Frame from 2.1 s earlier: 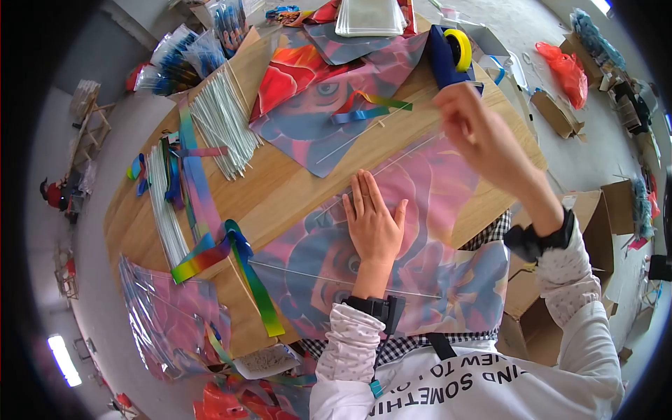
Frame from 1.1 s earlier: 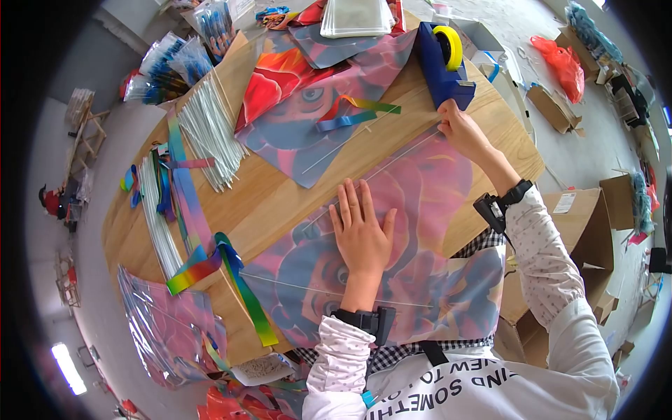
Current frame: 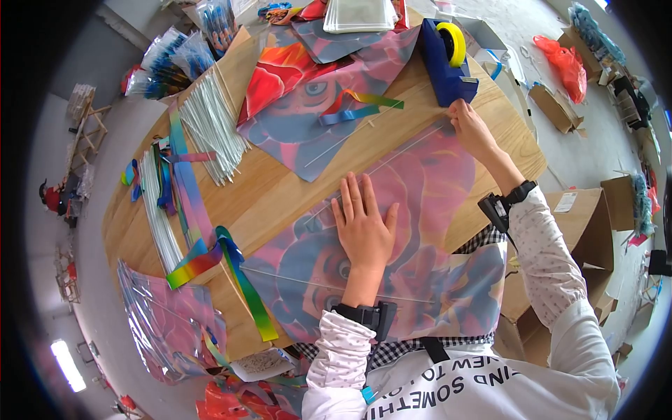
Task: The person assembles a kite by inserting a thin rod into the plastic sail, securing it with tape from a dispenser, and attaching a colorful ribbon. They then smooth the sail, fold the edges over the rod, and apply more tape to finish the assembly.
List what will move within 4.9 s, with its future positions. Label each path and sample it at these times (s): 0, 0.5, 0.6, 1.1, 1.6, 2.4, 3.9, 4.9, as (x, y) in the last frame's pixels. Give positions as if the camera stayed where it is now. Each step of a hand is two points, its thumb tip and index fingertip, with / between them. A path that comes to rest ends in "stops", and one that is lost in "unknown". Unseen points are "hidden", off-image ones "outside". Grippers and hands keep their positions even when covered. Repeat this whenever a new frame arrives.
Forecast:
right hand: (454, 120)/(453, 110) (383, 195)/(362, 175) (374, 202)/(354, 183) (448, 150)/(431, 128) (388, 202)/(378, 176) (420, 168)/(424, 133) (372, 208)/(355, 183) (374, 214)/(353, 187)

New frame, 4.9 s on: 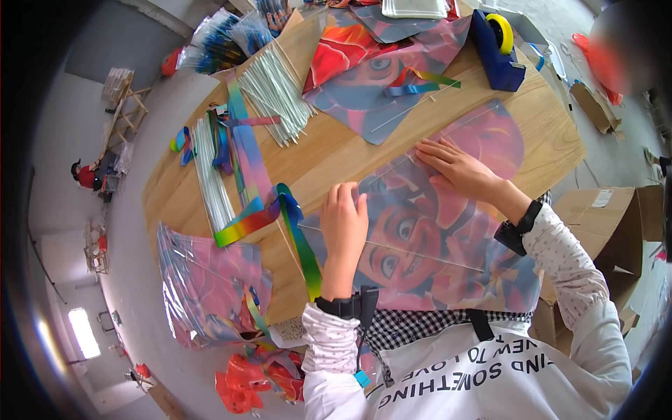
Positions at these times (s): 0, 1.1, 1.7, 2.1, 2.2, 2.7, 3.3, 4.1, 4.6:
left hand: (366, 199)/(356, 186) (391, 185)/(379, 179) (390, 184)/(378, 179) (389, 181)/(377, 174) (387, 177)/(377, 165) (397, 182)/(393, 161) (416, 176)/(412, 157) (423, 167)/(417, 145) (423, 167)/(420, 148)
right hand: (435, 180)/(417, 152) (514, 45)/(514, 53) (518, 72)/(519, 83) (471, 117)/(472, 119) (449, 143)/(450, 141) (416, 170)/(424, 159) (447, 153)/(456, 147) (437, 153)/(444, 147) (437, 155)/(445, 147)

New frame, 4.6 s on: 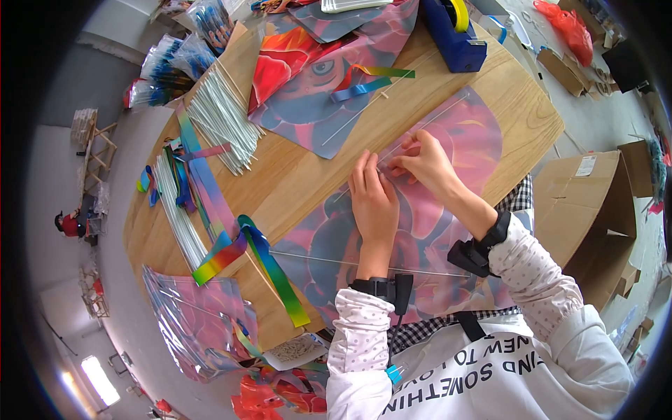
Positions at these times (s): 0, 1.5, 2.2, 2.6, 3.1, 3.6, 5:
left hand: (382, 176)/(375, 155) (388, 177)/(386, 149) (409, 187)/(397, 157) (378, 179)/(377, 158) (380, 188)/(371, 163) (392, 190)/(378, 160) (379, 259)/(366, 237)
right hand: (396, 158)/(404, 147) (405, 153)/(404, 155) (440, 183)/(443, 181) (428, 187)/(429, 181) (455, 160)/(453, 154) (485, 38)/(486, 38) (475, 52)/(474, 62)

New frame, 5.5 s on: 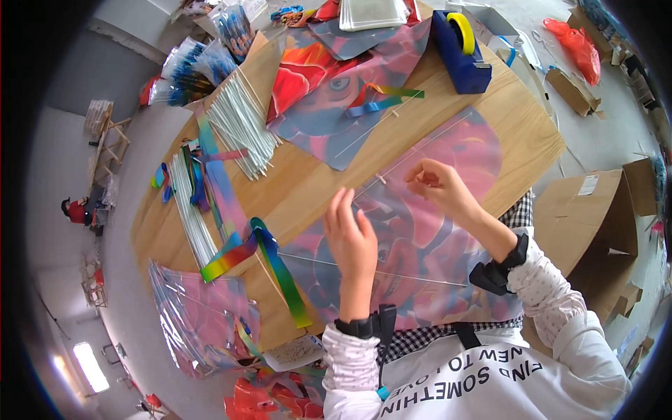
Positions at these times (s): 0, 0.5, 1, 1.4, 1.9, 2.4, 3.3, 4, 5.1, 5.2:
left hand: (358, 212)/(350, 190) (364, 198)/(359, 178) (362, 199)/(360, 180) (363, 198)/(362, 182) (365, 199)/(363, 182) (368, 200)/(370, 182) (391, 211)/(374, 182) (375, 235)/(369, 216) (360, 230)/(334, 205) (356, 227)/(331, 202)
right hand: (410, 185)/(407, 179) (378, 191)/(389, 178) (380, 190)/(392, 179) (381, 187)/(393, 178) (382, 187)/(393, 177) (381, 187)/(393, 177) (440, 222)/(445, 217) (470, 246)/(471, 239) (494, 261)/(498, 238) (494, 258)/(500, 235)

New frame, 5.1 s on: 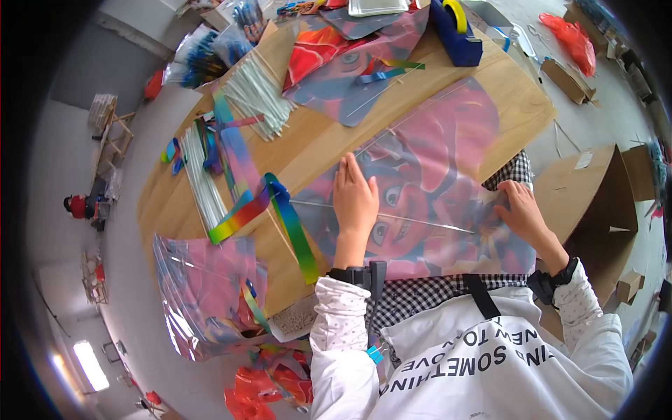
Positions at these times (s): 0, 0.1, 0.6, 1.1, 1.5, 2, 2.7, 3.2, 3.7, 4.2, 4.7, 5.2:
pink cartoon-printed kite sail: (422, 194) (423, 193) (425, 194) (426, 200) (453, 195) (480, 206) (490, 185) (486, 184) (474, 178) (441, 167) (447, 169) (447, 169)
thin white rod with connector: (373, 99) (373, 99) (373, 99) (373, 99) (373, 99) (373, 99) (373, 99) (373, 99) (373, 99) (373, 99) (368, 118) (355, 175)
left hand: (371, 178)/(347, 154) (367, 175)/(344, 152) (387, 170)/(368, 147) (357, 294)/(360, 292) (429, 285)/(442, 279) (436, 227)/(442, 216) (365, 260)/(348, 243) (374, 226)/(353, 203) (401, 250)/(406, 218) (362, 241)/(369, 227) (375, 238)/(375, 216) (372, 196)/(366, 177)
right hand: (498, 211)/(500, 188) (498, 208)/(502, 184) (485, 209)/(491, 189) (474, 199)/(485, 194) (542, 161)/(534, 153) (545, 246)/(547, 229) (548, 229)/(547, 218) (609, 235)/(608, 202) (454, 86)/(441, 70) (410, 83)/(407, 75) (400, 108)/(390, 102) (397, 139)/(389, 132)

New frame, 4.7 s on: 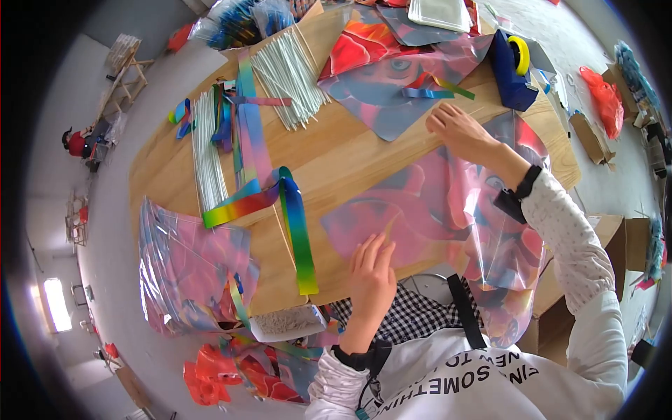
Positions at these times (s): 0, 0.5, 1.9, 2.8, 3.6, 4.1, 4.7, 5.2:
thin white rod with connector: (407, 136) (380, 196) (369, 203) (394, 188) stops
left hand: (386, 265)/(392, 245) (393, 222)/(392, 201) (391, 218)/(386, 198) (391, 218)/(387, 197) (391, 218)/(387, 197) (390, 218)/(387, 197) (391, 219)/(389, 198) (473, 292)/(468, 289)
right hand: (444, 136)/(436, 127) (433, 168)/(427, 159) (413, 190)/(407, 181) (444, 166)/(439, 155) (442, 165)/(440, 157) (484, 242)/(469, 209) (510, 198)/(502, 163) (558, 187)/(564, 180)

